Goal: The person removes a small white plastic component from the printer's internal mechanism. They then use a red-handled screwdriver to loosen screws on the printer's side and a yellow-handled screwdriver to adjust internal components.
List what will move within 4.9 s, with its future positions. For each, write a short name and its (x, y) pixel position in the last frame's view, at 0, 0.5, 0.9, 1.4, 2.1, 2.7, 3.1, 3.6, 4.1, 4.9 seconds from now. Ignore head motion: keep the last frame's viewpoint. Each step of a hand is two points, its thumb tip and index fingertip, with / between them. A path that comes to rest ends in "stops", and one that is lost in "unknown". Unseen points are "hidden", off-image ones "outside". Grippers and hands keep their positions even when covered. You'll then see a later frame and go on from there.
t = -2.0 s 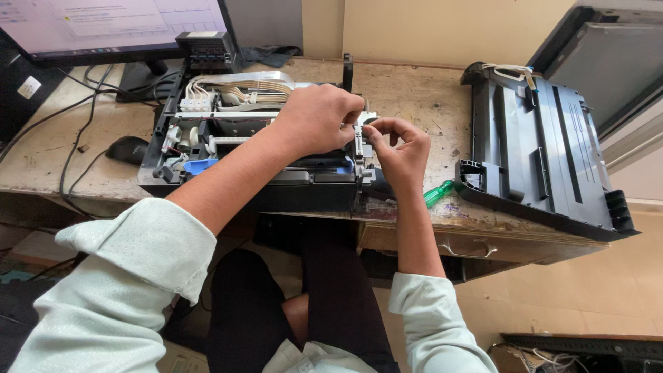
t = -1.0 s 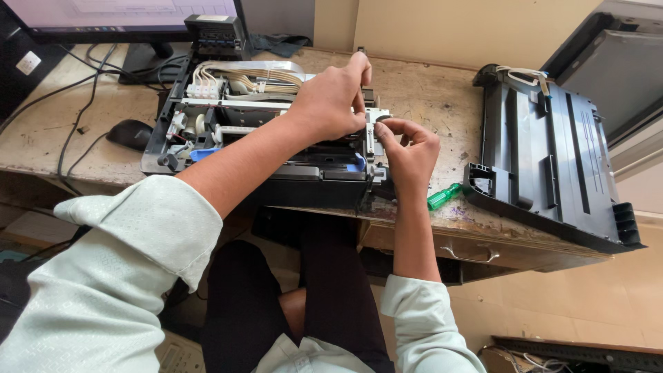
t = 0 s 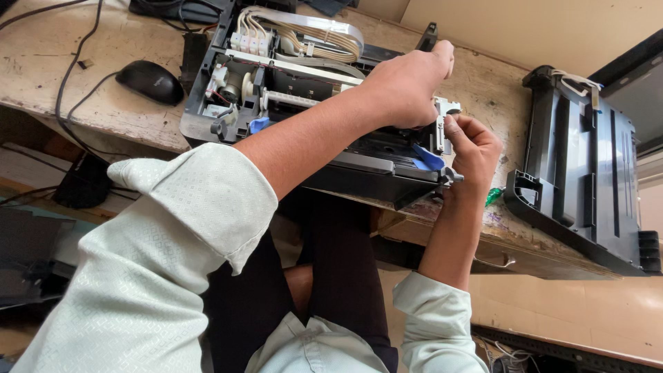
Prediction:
black power supply box: (440, 187) (440, 187) (440, 187) (440, 187) (440, 187) (432, 177) (436, 174) (448, 185) (485, 205) outside
left hand: (426, 113)/(438, 70) (425, 104)/(427, 64) (432, 101)/(427, 61) (435, 105)/(451, 74) (432, 135)/(415, 132) (428, 130)/(413, 125) (427, 128)/(412, 124) (439, 135)/(419, 131) (446, 135)/(424, 128) (342, 32)/outside
right hand: (447, 119)/(445, 120) (448, 117)/(446, 119) (447, 120)/(444, 118) (463, 128)/(461, 132) (453, 150)/(457, 136) (452, 141)/(458, 132) (452, 141)/(458, 144) (469, 149)/(480, 146) (540, 174)/(552, 180) (521, 84)/(578, 0)

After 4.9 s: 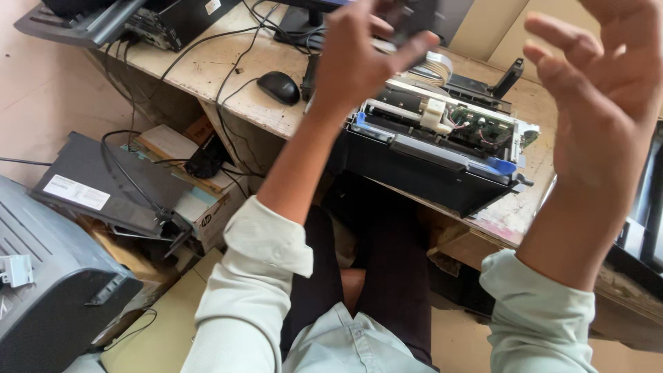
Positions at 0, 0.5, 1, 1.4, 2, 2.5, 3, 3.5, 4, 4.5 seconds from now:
open black printer: (430, 135) (430, 135) (430, 135) (426, 117) (424, 105) stops
black power supply box: (417, 21) (248, 52) (259, 52) stops
green-handled screwdriver: (567, 227) (567, 227) (567, 227) (577, 229) (557, 255) (524, 234) (517, 207) (509, 173) (510, 173) (565, 240)
left hand: (432, 42)/(403, 9) (255, 66)/(237, 51) (332, 78)/(339, 64) (380, 139)/(370, 108) (407, 144)/(388, 118) (411, 150)/(394, 126) (410, 148)/(395, 126) (408, 150)/(393, 129) (408, 148)/(392, 130) (404, 145)/(391, 129)
right hand: (555, 76)/(595, 20) (534, 218)/(547, 204) (539, 222)/(565, 220) (575, 246)/(592, 229) (564, 249)/(564, 245) (527, 235)/(534, 233) (514, 207)/(528, 204) (504, 177)/(522, 168) (506, 166)/(516, 166) (560, 235)/(572, 239)

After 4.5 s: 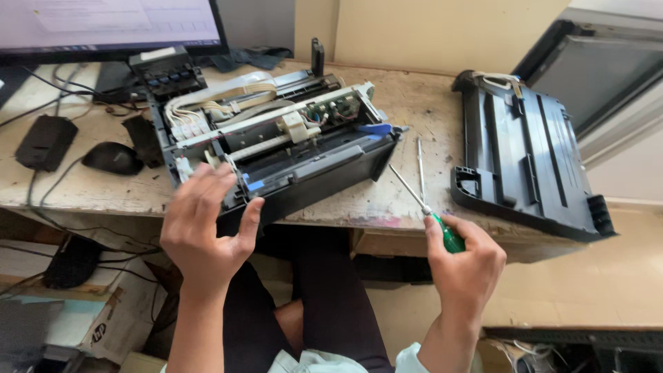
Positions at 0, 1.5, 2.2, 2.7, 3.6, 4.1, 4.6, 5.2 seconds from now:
green-handled screwdriver: (437, 222) (389, 192) stops
wooden drawer with metal handle: (445, 247) (467, 269) (468, 289) (464, 284) (463, 272) (460, 261) stops
red and blue screwdriver: hidden (491, 288) (491, 288) (493, 297) (499, 239) (426, 323) (415, 360) (407, 350)
left hand: (254, 200)/(233, 189) (364, 308)/(361, 299) (366, 359)/(361, 346) (365, 356)/(361, 343) (371, 281)/(361, 266) (350, 242)/(370, 250) (351, 207)/(368, 232) (307, 173)/(332, 196)
right hand: (432, 219)/(443, 217) (506, 291)/(503, 285) (462, 309)/(455, 286) (454, 308)/(453, 292) (520, 242)/(512, 229) (397, 286)/(392, 264) (376, 299)/(372, 279) (372, 306)/(374, 287)

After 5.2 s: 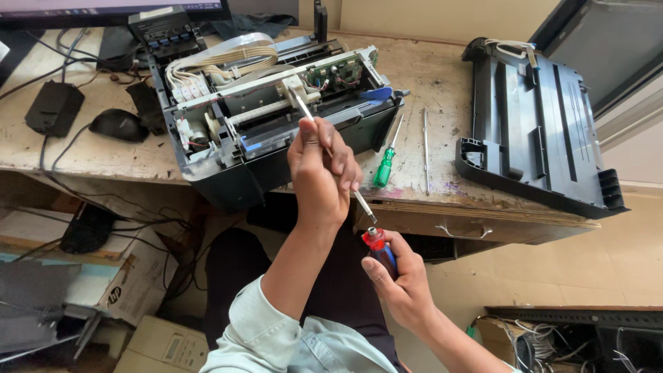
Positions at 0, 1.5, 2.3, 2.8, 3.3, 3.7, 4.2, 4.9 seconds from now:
red and blue screwdriver: (377, 243) (410, 222) (382, 193) (362, 145) (362, 111) (374, 111) (375, 116) (385, 147)
left hand: (299, 122)/(324, 147) (356, 165)/(380, 163) (365, 163)/(381, 169) (355, 150)/(369, 151) (354, 144)/(366, 144) stops
right hand: (364, 260)/(367, 244) (399, 244)/(399, 223) (397, 227)/(388, 205) (378, 206)/(390, 170) (369, 178)/(388, 151) (371, 182)/(393, 159) stops

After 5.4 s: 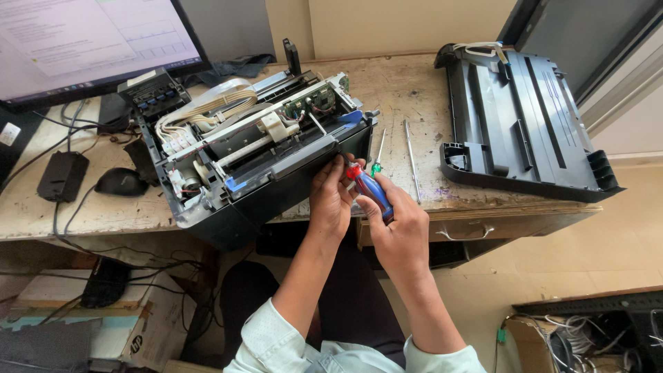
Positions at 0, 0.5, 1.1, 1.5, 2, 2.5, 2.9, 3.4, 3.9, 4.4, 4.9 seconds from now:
left hand: (338, 160)/(348, 158) (338, 160)/(347, 159) (337, 160)/(346, 159) (346, 165)/(355, 170) (339, 142)/(322, 147) (335, 143)/(321, 149) (334, 142)/(321, 151) (332, 142)/(320, 146) (346, 154)/(324, 144) (340, 156)/(325, 150) (334, 156)/(327, 142)
right hand: (359, 197)/(377, 174) (364, 194)/(379, 174) (363, 191)/(377, 175) (363, 190)/(379, 174) (361, 192)/(378, 172) (356, 194)/(387, 166) (356, 188)/(376, 175) (366, 192)/(363, 168) (356, 179)/(359, 173) (352, 188)/(363, 158) (350, 178)/(360, 159)

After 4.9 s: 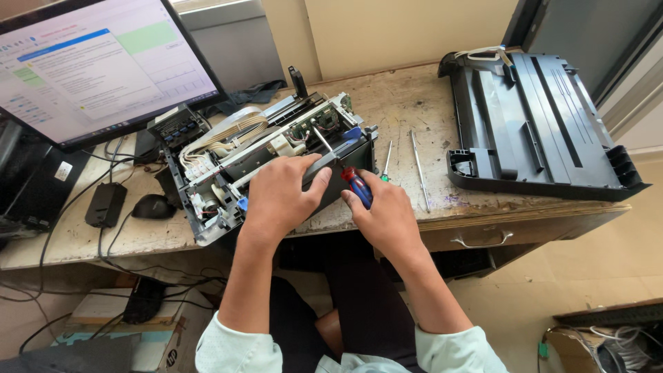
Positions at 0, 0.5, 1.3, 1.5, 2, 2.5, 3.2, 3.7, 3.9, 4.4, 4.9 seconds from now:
left hand: (326, 172)/(321, 159) (305, 143)/(324, 138) (310, 144)/(324, 132) (309, 144)/(323, 133) (313, 142)/(304, 111) (299, 138)/(300, 121) (303, 138)/(301, 120) (312, 144)/(314, 128) (315, 144)/(329, 149) (317, 138)/(326, 146) (312, 143)/(322, 145)

